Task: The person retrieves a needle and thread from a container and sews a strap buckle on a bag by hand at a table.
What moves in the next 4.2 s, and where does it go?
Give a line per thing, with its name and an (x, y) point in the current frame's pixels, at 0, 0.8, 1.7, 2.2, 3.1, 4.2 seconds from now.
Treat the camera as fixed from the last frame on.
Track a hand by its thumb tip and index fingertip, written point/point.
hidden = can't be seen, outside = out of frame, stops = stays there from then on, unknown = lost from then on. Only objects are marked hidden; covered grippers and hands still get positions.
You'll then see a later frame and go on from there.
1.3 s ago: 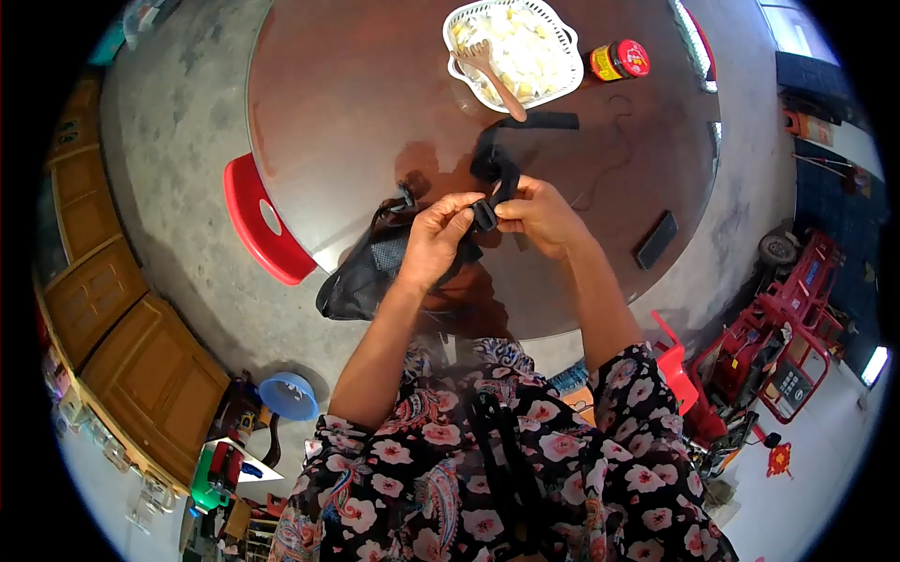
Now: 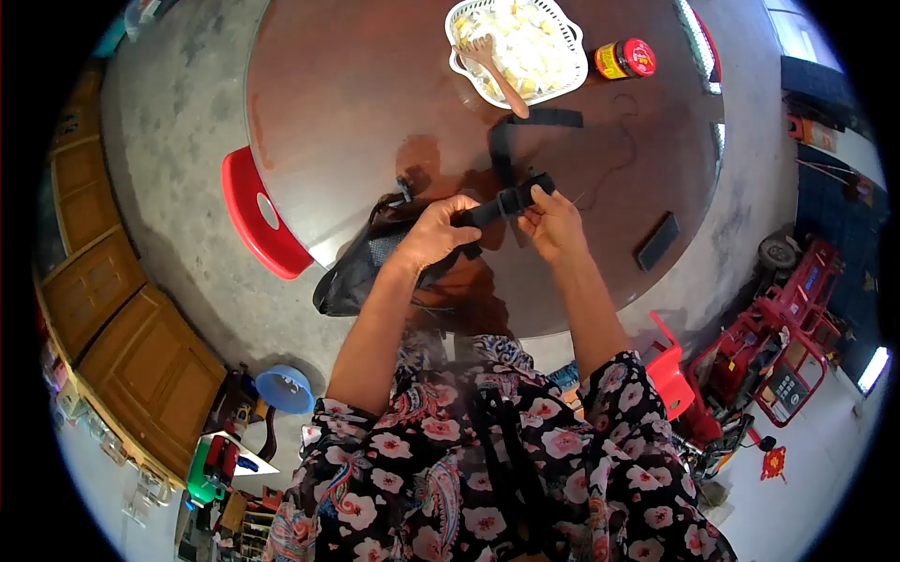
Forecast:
black bag strap with buckle: (509, 201) (510, 191) (510, 188) (505, 182) (507, 192) (550, 173)
left hand: (478, 236)/(481, 219) (481, 227)/(488, 222) (492, 220)/(490, 217) (493, 210)/(495, 214) (483, 236)/(497, 214) (502, 231)/(497, 237)
right hand: (535, 187)/(534, 188) (522, 184)/(517, 175) (514, 172)/(521, 177) (498, 199)/(501, 193) (506, 191)/(508, 185) (570, 163)/(568, 144)

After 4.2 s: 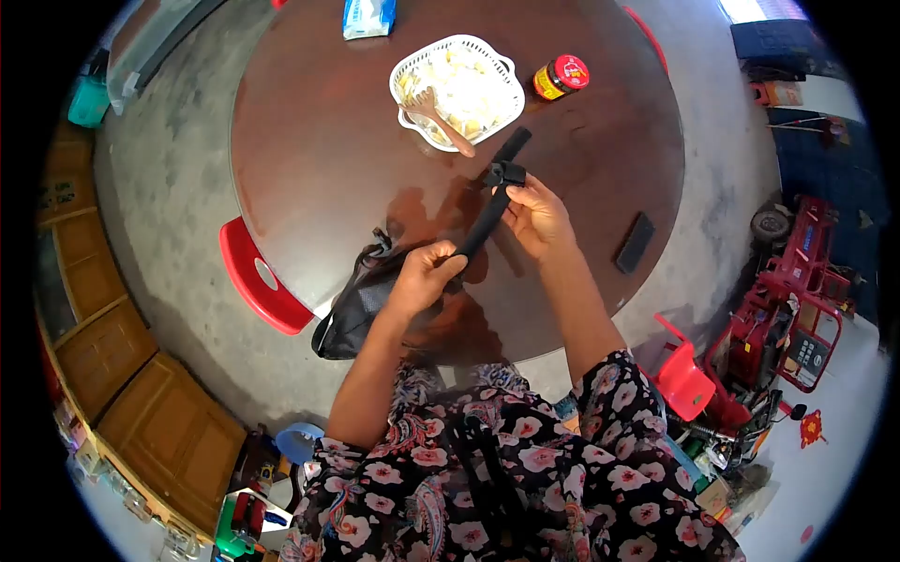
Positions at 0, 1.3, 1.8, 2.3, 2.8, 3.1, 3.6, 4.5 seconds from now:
black bag strap with buckle: (496, 201) (502, 185) (515, 181) (554, 184) (596, 178) (605, 190) (592, 187) (518, 186)
left hand: (464, 261)/(461, 267) (487, 211)/(482, 173) (485, 213)/(482, 200) (476, 225)/(482, 213) (481, 247)/(491, 214) (479, 251)/(482, 216) (476, 246)/(479, 227) (471, 253)/(475, 225)
right hand: (511, 188)/(509, 171) (509, 174)/(516, 172) (551, 157)/(552, 152) (619, 152)/(615, 134) (723, 120)/(721, 95) (748, 106)/(741, 98) (760, 95)/(725, 82) (577, 188)/(571, 187)

